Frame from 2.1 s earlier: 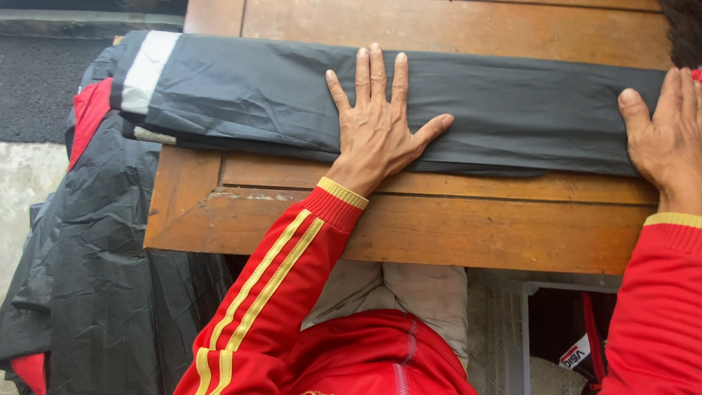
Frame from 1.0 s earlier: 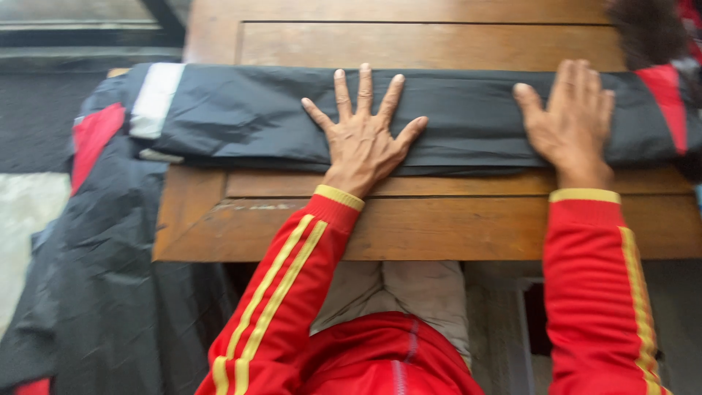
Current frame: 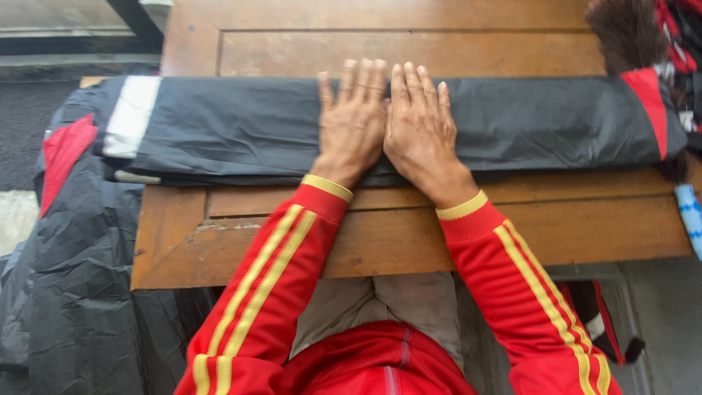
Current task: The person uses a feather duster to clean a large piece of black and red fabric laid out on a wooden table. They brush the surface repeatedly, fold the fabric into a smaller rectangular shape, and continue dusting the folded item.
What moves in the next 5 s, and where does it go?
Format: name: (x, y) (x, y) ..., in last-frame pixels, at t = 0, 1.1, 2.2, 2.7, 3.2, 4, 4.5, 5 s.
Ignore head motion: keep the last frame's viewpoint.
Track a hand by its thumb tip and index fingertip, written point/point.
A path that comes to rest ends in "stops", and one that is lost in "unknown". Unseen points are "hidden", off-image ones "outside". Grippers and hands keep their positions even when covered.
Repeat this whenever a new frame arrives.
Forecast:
folded black fabric with white stripe and red corner: (395, 126) (395, 126) (395, 126) (395, 126) (395, 126) (392, 124) (380, 85) (386, 117)
left hand: (388, 104)/(377, 62) (199, 92)/(170, 67) (353, 96)/(341, 61) (333, 91)/(319, 59) (333, 91)/(319, 58) (261, 138)/(267, 97) (228, 96)/(217, 68) (247, 140)/(247, 161)
right hand: (388, 107)/(401, 70) (572, 89)/(604, 76) (474, 100)/(504, 65) (484, 100)/(516, 66) (484, 99)/(516, 66) (514, 135)/(500, 78) (542, 94)/(558, 61) (536, 138)/(527, 142)

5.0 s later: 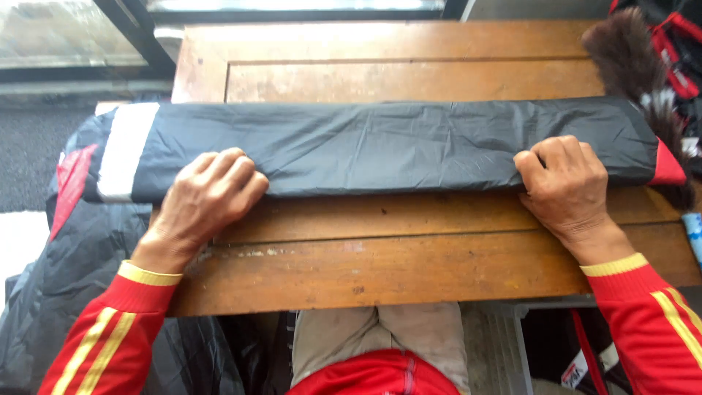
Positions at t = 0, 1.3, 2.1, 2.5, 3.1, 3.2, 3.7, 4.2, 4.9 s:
folded black fabric with white stripe and red corner: (384, 148) (383, 166) (352, 167) (386, 172) stops
left hand: (249, 167)/(248, 187) (388, 118)/(382, 116) (412, 131)/(424, 102) (474, 156)/(474, 113) (522, 209)/(496, 126) (522, 211)/(498, 127) (481, 190)/(482, 126) (512, 212)/(492, 129) (520, 201)/(492, 127)
right hand: (539, 162)/(530, 166) (412, 140)/(440, 100) (432, 141)/(453, 107) (454, 152)/(460, 109) (545, 148)/(564, 116) (543, 146)/(563, 116) (431, 138)/(468, 94) (514, 139)/(552, 108) (575, 128)/(614, 98)

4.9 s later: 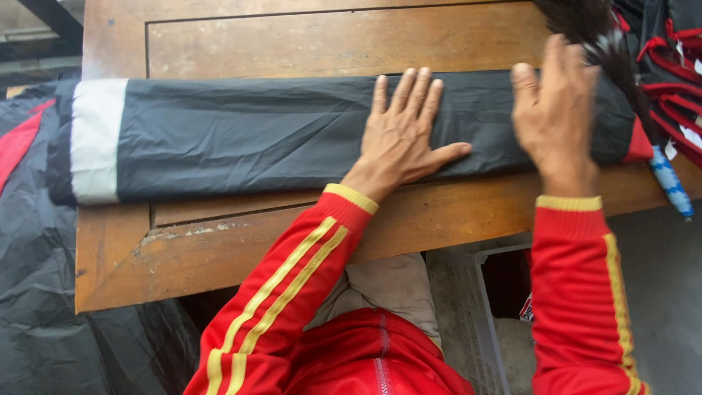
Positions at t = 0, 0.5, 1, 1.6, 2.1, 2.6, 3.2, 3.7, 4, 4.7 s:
left hand: (469, 151)/(439, 80) (439, 141)/(428, 78) (330, 100)/(303, 54) (215, 93)/(190, 52) (163, 89)/(135, 51) (161, 91)/(141, 59) (280, 98)/(261, 33) (371, 105)/(340, 56) (294, 86)/(260, 42) (190, 73)/(153, 36)
right hand: (515, 74)/(550, 40) (412, 101)/(430, 64) (345, 107)/(379, 65) (284, 128)/(316, 75) (144, 131)/(194, 73) (208, 115)/(255, 65) (379, 95)/(412, 68) (388, 93)/(415, 63) (386, 91)/(416, 63) (186, 129)/(211, 68)

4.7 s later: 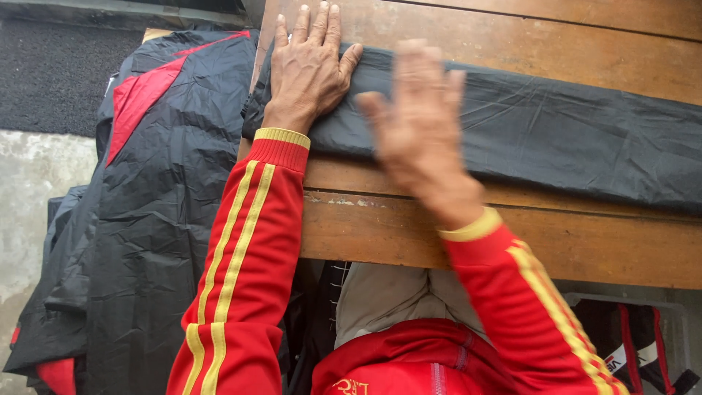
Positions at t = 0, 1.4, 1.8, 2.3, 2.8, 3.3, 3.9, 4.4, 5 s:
folded black fabric with white stripe and red corner: (521, 129) (525, 134) (476, 118) (444, 116) stops
feather duster with blue handle: outside outside outside outside outside outside (670, 132) (684, 131) outside
left hand: (361, 50)/(335, 8) (588, 155)/(588, 96) (511, 137)/(515, 80) outside outside outside/(698, 115) (660, 181)/(634, 134) (656, 185)/(639, 129) (620, 197)/(613, 105)
right hand: (368, 103)/(405, 49) (561, 142)/(583, 99) (631, 140)/(658, 105) outside outside outside outside outside outside

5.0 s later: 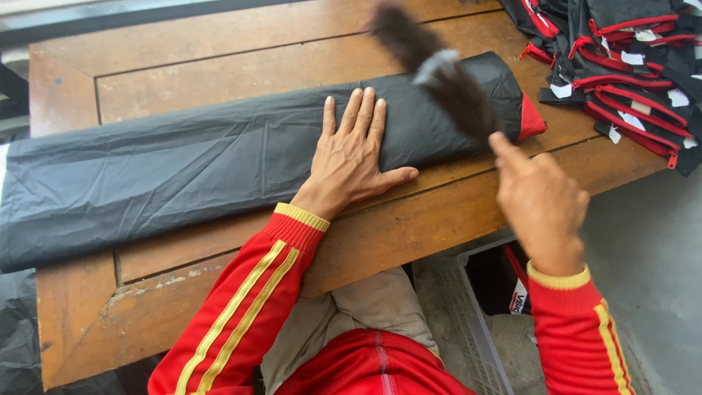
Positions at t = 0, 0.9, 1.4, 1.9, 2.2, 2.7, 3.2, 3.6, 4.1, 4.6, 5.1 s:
feather duster with blue handle: (455, 90) (378, 103) (377, 136) (374, 132) (456, 116) (455, 74) (350, 128) (235, 162) (244, 162) (222, 158) (229, 157)
left hand: (418, 175)/(382, 101) (337, 147)/(304, 98) (335, 147)/(305, 98) (337, 147)/(305, 96) (338, 147)/(303, 96) (337, 143)/(303, 94) (269, 127)/(238, 83) (238, 125)/(203, 81) (280, 144)/(223, 101) (223, 165)/(214, 158) (231, 179)/(220, 164)
right hand: (499, 167)/(495, 139) (453, 209)/(430, 166) (423, 230)/(409, 193) (415, 231)/(402, 194) (498, 203)/(492, 172) (483, 197)/(482, 153) (390, 222)/(385, 180) (277, 273)/(270, 213) (278, 149)/(281, 109) (311, 131)/(319, 97) (334, 118)/(337, 95)

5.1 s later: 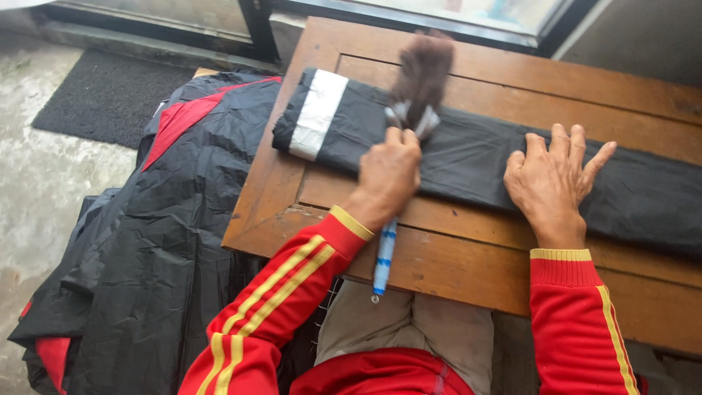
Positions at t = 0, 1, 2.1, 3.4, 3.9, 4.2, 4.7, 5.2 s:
feather duster with blue handle: (404, 148) (301, 132) (430, 154) (308, 138) (305, 140) (411, 127) (543, 179) (496, 158)
left hand: (403, 165)/(403, 150) (301, 127)/(301, 131) (444, 159)/(453, 145) (304, 73)/(302, 54) (306, 64)/(301, 43) (357, 79)/(334, 37) (445, 152)/(442, 110) (463, 159)/(459, 121)
right hand: (514, 155)/(523, 138) (443, 135)/(457, 114) (453, 146)/(461, 120) (325, 209)/(328, 169) (316, 225)/(321, 181) (403, 213)/(418, 172) (554, 255)/(549, 223) (512, 235)/(504, 205)

